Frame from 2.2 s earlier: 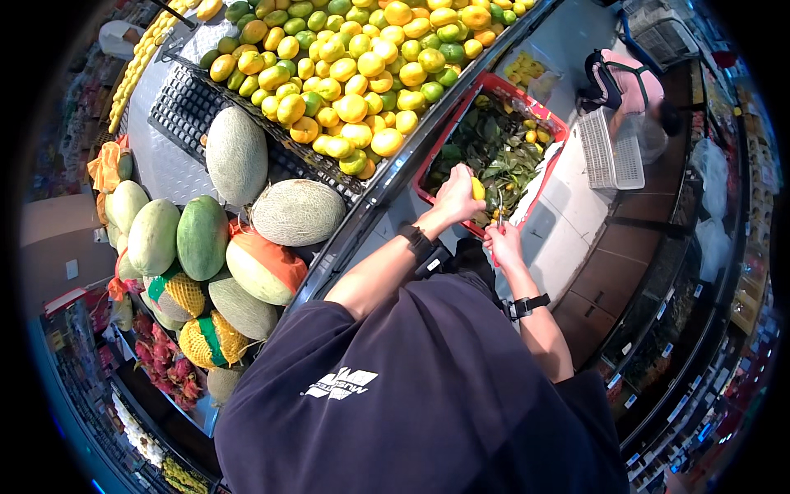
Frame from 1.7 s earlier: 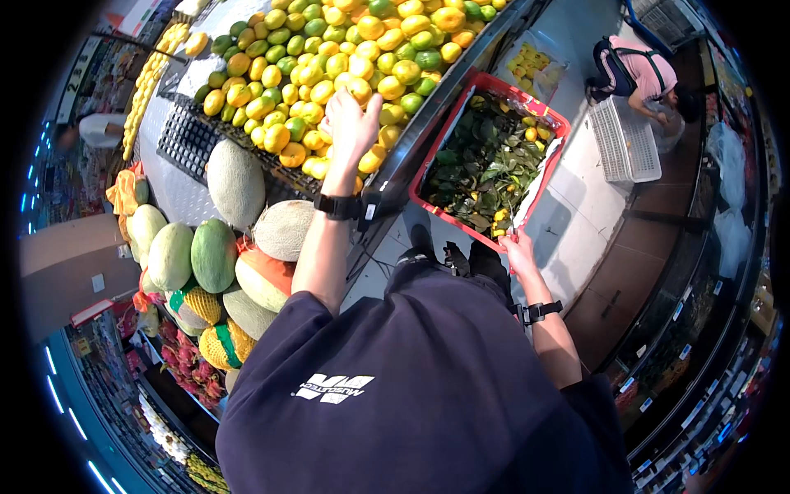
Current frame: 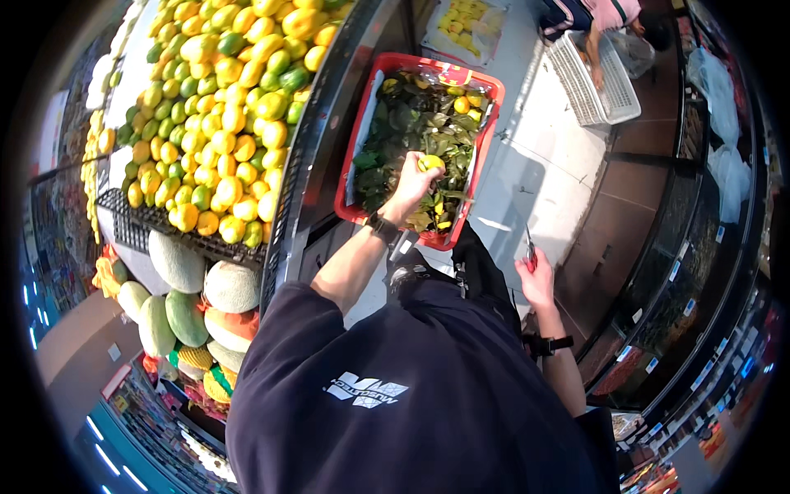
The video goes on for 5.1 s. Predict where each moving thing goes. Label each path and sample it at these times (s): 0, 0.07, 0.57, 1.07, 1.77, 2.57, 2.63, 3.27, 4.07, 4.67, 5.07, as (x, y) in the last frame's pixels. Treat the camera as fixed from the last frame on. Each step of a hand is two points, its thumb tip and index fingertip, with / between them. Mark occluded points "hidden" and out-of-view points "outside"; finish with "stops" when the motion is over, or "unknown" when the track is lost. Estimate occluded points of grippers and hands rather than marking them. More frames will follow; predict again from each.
red-handled scissors: (530, 251) (524, 248) (403, 237) (368, 233) (447, 233) (535, 283) (543, 295) (549, 318) (451, 230) (403, 247) (456, 236)
green-yellow tangerine: (431, 164) (422, 167) (354, 210) (323, 234) (358, 192) hidden hidden hidden hidden hidden hidden
yellow tangerine: (462, 105) (462, 105) (462, 105) (462, 105) (462, 105) (462, 105) (462, 105) (454, 104) (354, 239) (337, 247) (251, 206)
left hand: (436, 171)/(425, 158) (430, 171)/(421, 159) (321, 208)/(351, 186) (293, 226)/(322, 212) (337, 179)/(359, 188) (440, 136)/(437, 132) (447, 126)/(443, 120) (456, 113)/(441, 109) (391, 235)/(370, 203) (370, 244)/(355, 216) (255, 191)/(270, 184)
right hand: (519, 267)/(529, 258) (510, 259)/(522, 244) (406, 254)/(414, 225) (377, 245)/(376, 221) (438, 230)/(440, 233) (526, 274)/(526, 279) (534, 290)/(534, 295) (543, 315)/(543, 320) (444, 250)/(454, 217) (401, 257)/(408, 246) (445, 250)/(453, 240)

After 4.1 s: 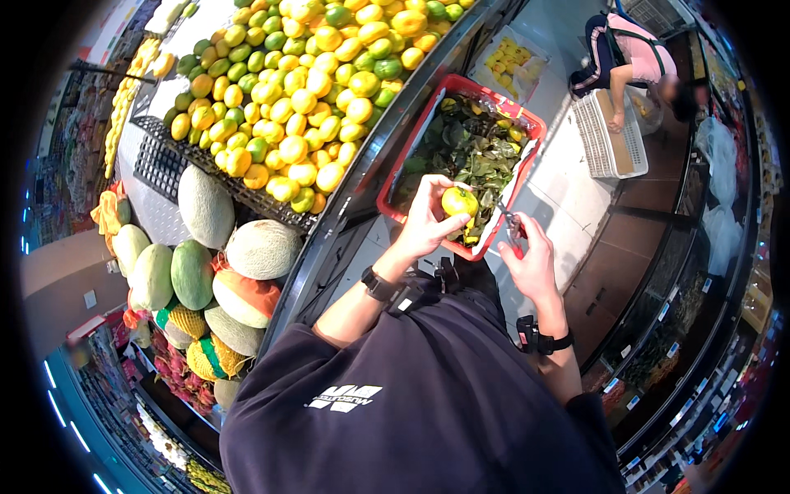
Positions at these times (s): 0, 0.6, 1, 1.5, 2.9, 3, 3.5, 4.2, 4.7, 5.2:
red-handled scissors: (512, 227) (457, 240) (493, 246) (529, 258) (486, 208) (478, 213) (476, 238) (492, 241) (546, 274) (562, 275)
yellow tangerine: (459, 203) (414, 219) (350, 154) hidden hidden hidden hidden hidden hidden hidden
green-yellow tangerine: hidden hidden hidden hidden (461, 191) (450, 195) (452, 214) hidden hidden hidden
left hand: (469, 217)/(456, 186) (432, 229)/(423, 200) (340, 148)/(354, 148) (479, 151)/(482, 149) (463, 189)/(456, 183) (454, 193)/(445, 187) (453, 204)/(444, 207) (272, 135)/(285, 122) (448, 122)/(440, 116) (438, 114)/(431, 119)
right hand: (504, 243)/(516, 216) (453, 248)/(461, 241) (481, 257)/(487, 250) (518, 266)/(525, 268) (488, 224)/(498, 201) (478, 227)/(487, 206) (471, 250)/(475, 252) (482, 244)/(484, 248) (535, 274)/(539, 280) (553, 276)/(553, 279)

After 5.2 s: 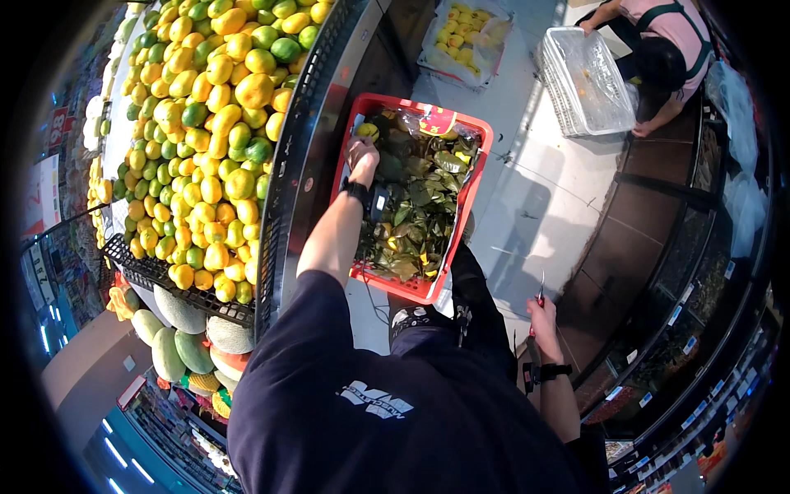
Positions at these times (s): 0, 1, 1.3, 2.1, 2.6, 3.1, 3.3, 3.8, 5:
red-handled scissors: (541, 298) (366, 324) (371, 322) (523, 271) (531, 280) (486, 289) (502, 298) (551, 335) (511, 296)
yellow tangerine with green patch: (367, 132) (301, 332) (323, 328) (498, 253) (270, 266) hidden hidden hidden hidden
left hand: (370, 137)/(366, 144) (329, 319)/(329, 282) (356, 324)/(344, 284) (507, 262)/(496, 226) (259, 245)/(285, 239) (257, 284)/(262, 269) (373, 256)/(372, 248) (400, 237)/(396, 230) (381, 242)/(383, 227)
right hand: (529, 301)/(532, 302) (378, 336)/(373, 313) (375, 335)/(376, 314) (511, 276)/(509, 277) (521, 279)/(521, 278) (472, 296)/(480, 287) (486, 305)/(493, 298) (540, 338)/(543, 341) (498, 306)/(512, 291)

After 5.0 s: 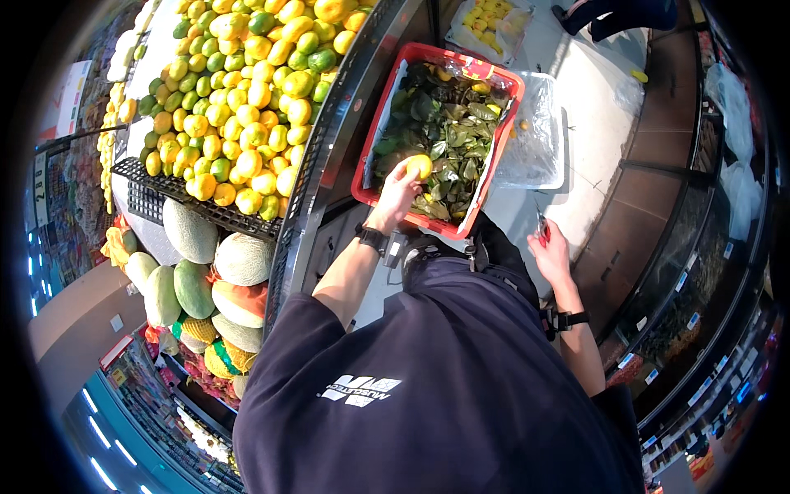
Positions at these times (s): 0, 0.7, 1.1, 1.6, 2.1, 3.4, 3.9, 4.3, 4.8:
red-handled scissors: (542, 228) (431, 194) (443, 207) (459, 214) (489, 229) (492, 191) (472, 221) (466, 225) (529, 249)
yellow tangerine: (418, 167) (403, 184) (418, 191) (239, 156) hidden hidden hidden hidden hidden
yellow tangerine: hidden hidden hidden (417, 168) (417, 168) (431, 170) (292, 156) hidden hidden
left hand: (419, 170)/(420, 160) (387, 165)/(407, 166) (406, 168)/(424, 180) (212, 179)/(240, 153) (411, 156)/(414, 151) (411, 162)/(434, 156) (311, 161)/(279, 145) (198, 122)/(200, 112) (435, 129)/(433, 128)
right hand: (530, 237)/(542, 224) (430, 213)/(441, 187) (440, 219)/(450, 218) (444, 219)/(454, 220) (477, 235)/(489, 238) (488, 213)/(500, 182) (458, 234)/(473, 209) (450, 233)/(456, 221) (515, 251)/(522, 247)

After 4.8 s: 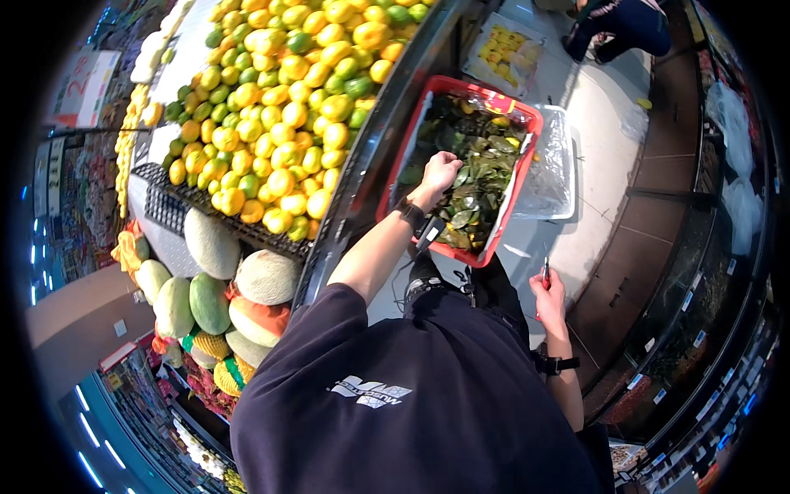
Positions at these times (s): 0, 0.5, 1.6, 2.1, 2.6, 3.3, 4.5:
red-handled scissors: (546, 277) (596, 318) (586, 321) (559, 252) (432, 230) (461, 232) (570, 281)
orange-green tangerine: (500, 122) hidden (502, 130) (457, 167) (391, 222) (409, 229) hidden
left hand: (459, 161)/(456, 159) (491, 133)/(481, 131) (502, 135)/(493, 122) (441, 159)/(458, 153) (378, 200)/(407, 195) (404, 205)/(426, 210) (463, 127)/(452, 112)
right hand: (533, 279)/(539, 274) (587, 317)/(590, 316) (577, 324)/(578, 322) (545, 258)/(554, 244) (427, 245)/(438, 218) (448, 244)/(450, 244) (560, 283)/(560, 284)

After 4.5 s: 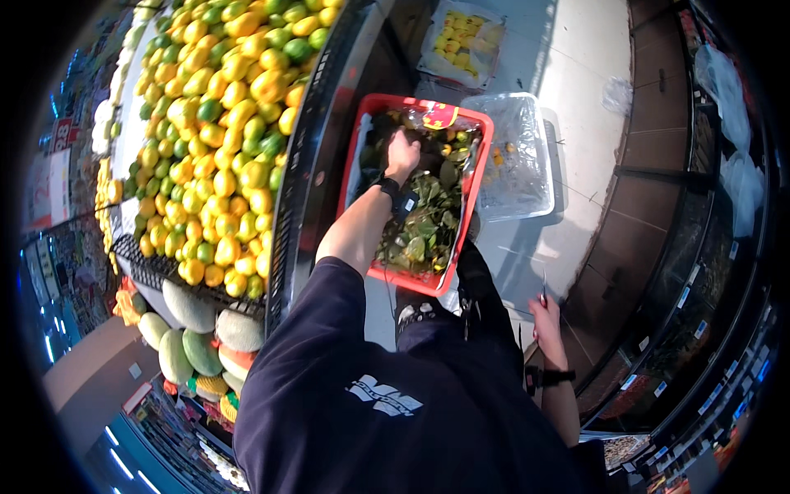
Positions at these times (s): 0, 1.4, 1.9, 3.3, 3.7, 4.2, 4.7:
red-handled scissors: (543, 296) (459, 277) (553, 339) (401, 274) (402, 275) (424, 271) (468, 272)
yellow tangerine: hidden hidden hidden (368, 248) (373, 254) (389, 247) hidden
small yellow tangerine: hidden hidden hidden (402, 228) (406, 236) (399, 241) (393, 246)
left hand: (414, 141)/(400, 126) (426, 204)/(414, 185) (451, 183)/(451, 176) (349, 246)/(375, 240) (355, 248)/(383, 245) (368, 241)/(393, 240) (203, 246)/(214, 223)
right hand: (531, 301)/(533, 300) (450, 291)/(463, 279) (540, 343)/(551, 335) (400, 291)/(407, 270) (395, 285)/(404, 272) (412, 278)/(424, 269) (452, 279)/(462, 270)

